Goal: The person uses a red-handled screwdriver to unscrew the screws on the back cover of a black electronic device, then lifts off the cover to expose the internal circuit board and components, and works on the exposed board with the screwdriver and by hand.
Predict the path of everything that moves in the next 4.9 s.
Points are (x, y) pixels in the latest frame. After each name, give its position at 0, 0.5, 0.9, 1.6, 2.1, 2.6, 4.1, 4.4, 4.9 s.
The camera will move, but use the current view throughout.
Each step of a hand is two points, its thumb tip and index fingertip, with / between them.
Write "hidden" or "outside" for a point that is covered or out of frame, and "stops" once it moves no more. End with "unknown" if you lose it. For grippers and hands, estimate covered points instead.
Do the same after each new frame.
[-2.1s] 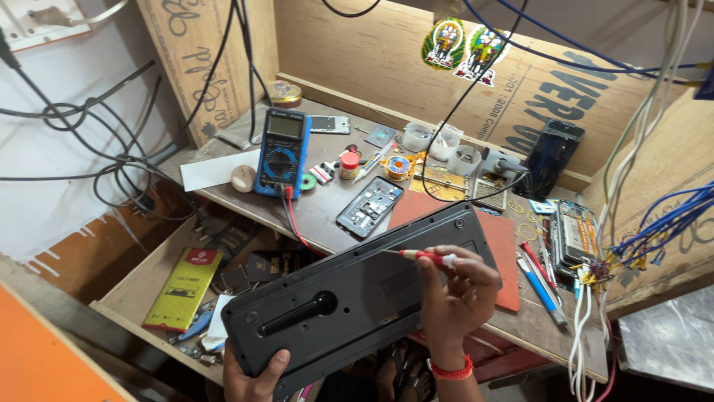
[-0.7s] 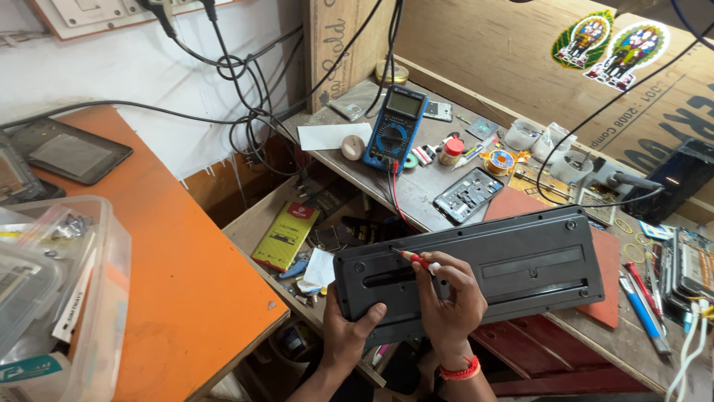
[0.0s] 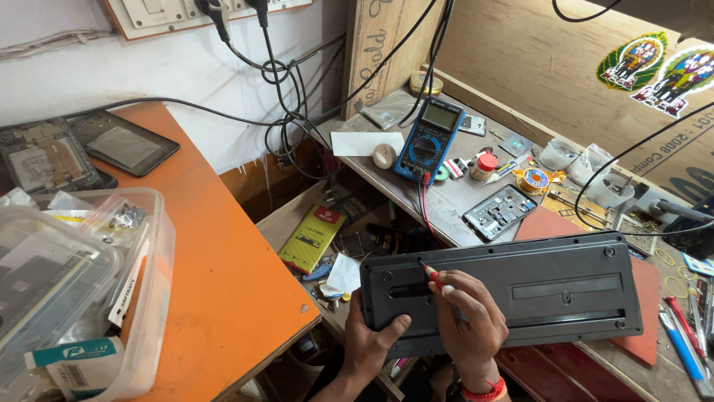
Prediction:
right hand: (433, 282)/(448, 286) (424, 286)/(438, 296) (438, 287)/(449, 295) (441, 290)/(448, 295) (426, 293)/(443, 297) (429, 294)/(453, 298) (449, 288)/(464, 288) stops

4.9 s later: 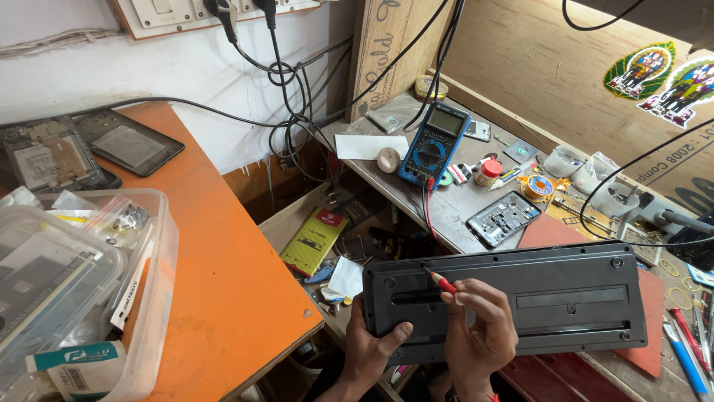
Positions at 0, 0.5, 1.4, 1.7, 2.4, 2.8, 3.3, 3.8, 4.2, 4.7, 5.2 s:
red-handled screwdriver: (445, 285) (443, 284) (447, 283) (444, 285) (443, 286) (445, 286) (447, 285) (445, 287) (488, 299) (467, 296) (449, 287)
black plastic back cover: (509, 299) (505, 299) (507, 299) (508, 298) (505, 301) (505, 302) (509, 301) (505, 300) (504, 296) (503, 290) (500, 287)
black electronic keyboard body: (509, 299) (505, 299) (507, 299) (508, 298) (505, 301) (505, 302) (509, 301) (505, 300) (504, 296) (503, 290) (500, 287)
left hand: (407, 324)/(383, 295) (406, 323)/(382, 295) (406, 323)/(382, 295) (405, 323)/(381, 295) (406, 323)/(382, 296) (407, 324)/(383, 297) (407, 323)/(383, 296) (407, 322)/(384, 295) (404, 319)/(384, 294) (351, 292)/(374, 283) (356, 288)/(371, 271)
right hand: (448, 293)/(462, 293) (450, 292)/(473, 291) (449, 291)/(466, 292) (438, 291)/(463, 294) (437, 298)/(461, 298) (438, 298)/(464, 297) (448, 292)/(468, 295) (446, 296)/(463, 298) (496, 308)/(522, 314) (439, 315)/(459, 258) (424, 315)/(407, 240)

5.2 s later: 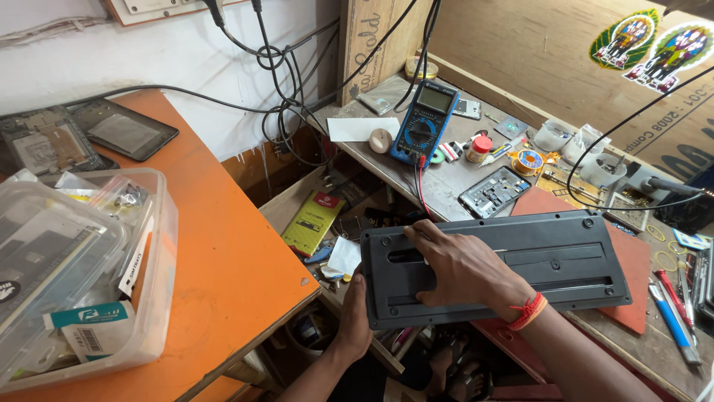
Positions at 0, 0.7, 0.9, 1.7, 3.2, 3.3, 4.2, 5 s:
red-handled screwdriver: (448, 270) (421, 258) (424, 275) (393, 272) (367, 272) (367, 272) (351, 261) (353, 264)
black plastic back cover: (500, 268) (500, 269) (501, 270) (503, 269) (493, 266) (492, 266) (464, 264) (464, 267)
black electronic keyboard body: (500, 268) (500, 269) (501, 270) (503, 269) (493, 266) (492, 266) (464, 264) (464, 267)
left hand: (356, 275)/(371, 258) (357, 276)/(382, 264) (358, 278)/(382, 263) (360, 277)/(384, 262) (351, 278)/(370, 263) (351, 277)/(370, 263) (335, 273)/(354, 259) (333, 275)/(353, 263)
right hand: (425, 298)/(405, 225) (419, 265)/(420, 246) (428, 272)/(443, 263) (393, 273)/(404, 269) (359, 278)/(373, 271) (358, 277)/(371, 270) (343, 269)/(359, 267) (354, 267)/(362, 266)

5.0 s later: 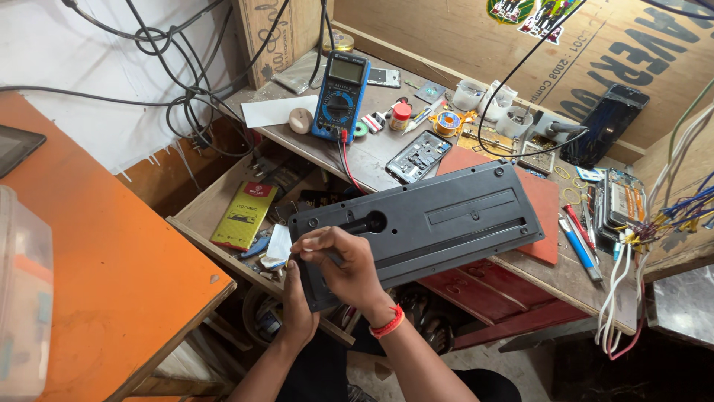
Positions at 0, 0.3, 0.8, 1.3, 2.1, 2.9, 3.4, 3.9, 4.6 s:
red-handled screwdriver: (301, 248) (306, 242) (318, 239) (322, 249) (326, 248) (323, 248) (322, 255) (324, 252) (331, 254)
black plastic back cover: (417, 231) (419, 233) (432, 232) (438, 231) stops
black electronic keyboard body: (417, 231) (419, 233) (432, 232) (438, 231) stops
left hand: (289, 263)/(309, 247) (291, 266)/(313, 251) (299, 268)/(319, 251) (303, 268)/(324, 250) stops
right hand: (303, 251)/(311, 249) (301, 249)/(312, 244) (314, 247)/(315, 235) (321, 253)/(320, 241) (322, 251)/(323, 239) (325, 254)/(326, 242) (322, 259)/(325, 246) (323, 259)/(328, 243) (329, 257)/(330, 243)

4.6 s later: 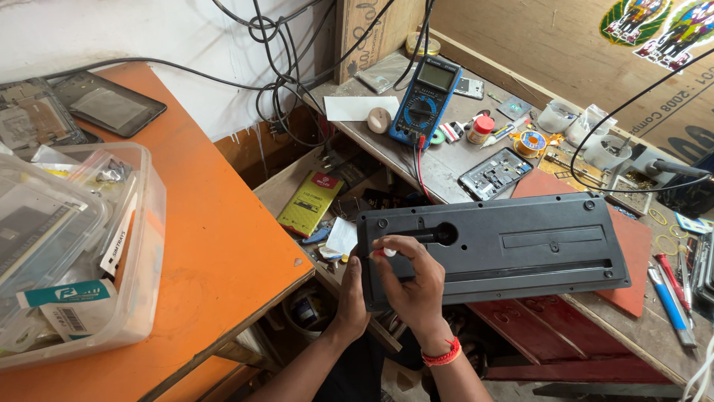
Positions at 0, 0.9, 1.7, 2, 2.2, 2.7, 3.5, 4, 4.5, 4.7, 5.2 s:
red-handled screwdriver: (383, 252) (398, 293) (398, 290) (394, 292) (385, 299) (384, 295) (365, 373) (367, 370) (448, 323) (437, 261) (432, 258)
right hand: (381, 255)/(385, 241) (398, 292)/(412, 276) (394, 292)/(409, 275) (389, 291)/(405, 278) (383, 303)/(395, 287) (378, 300)/(389, 280) (429, 301)/(427, 295) (366, 371)/(371, 354) (435, 322)/(433, 297) (432, 280)/(424, 233) (446, 273)/(444, 252)

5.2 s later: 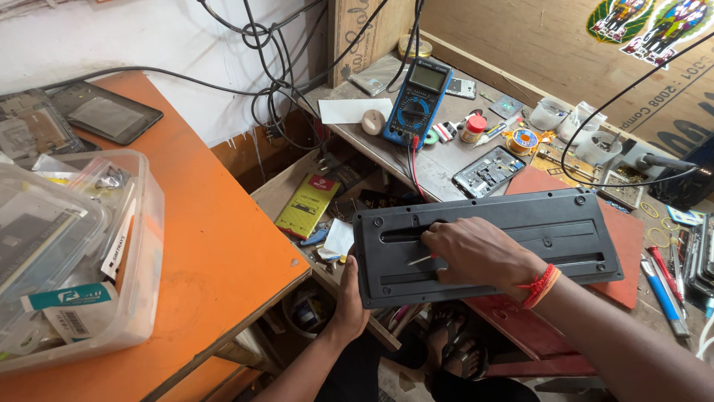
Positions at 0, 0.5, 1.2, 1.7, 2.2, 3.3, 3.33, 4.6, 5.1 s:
red-handled screwdriver: (431, 257) (439, 258) (438, 264) (493, 242) (530, 279) outside outside hidden hidden
black plastic back cover: (488, 246) (488, 249) (486, 258) (482, 257) (481, 257) (568, 394) (568, 399) (304, 198) (312, 194)
black electronic keyboard body: (488, 246) (488, 249) (481, 255) (475, 252) (476, 249) (478, 246) (479, 245) (518, 226) (520, 241)
left hand: (349, 251)/(375, 235) (347, 256)/(370, 236) (346, 256)/(369, 236) (344, 257)/(370, 238) (344, 255)/(369, 234) (354, 238)/(374, 230) (355, 237)/(374, 229) (345, 213)/(377, 213) (349, 223)/(379, 226)
right hand: (445, 272)/(443, 251) (445, 278)/(436, 247) (446, 284)/(434, 253) (504, 313)/(463, 197) (527, 309)/(476, 207) outside/(580, 365) outside/(576, 371) (344, 260)/(350, 230) (347, 259)/(353, 235)

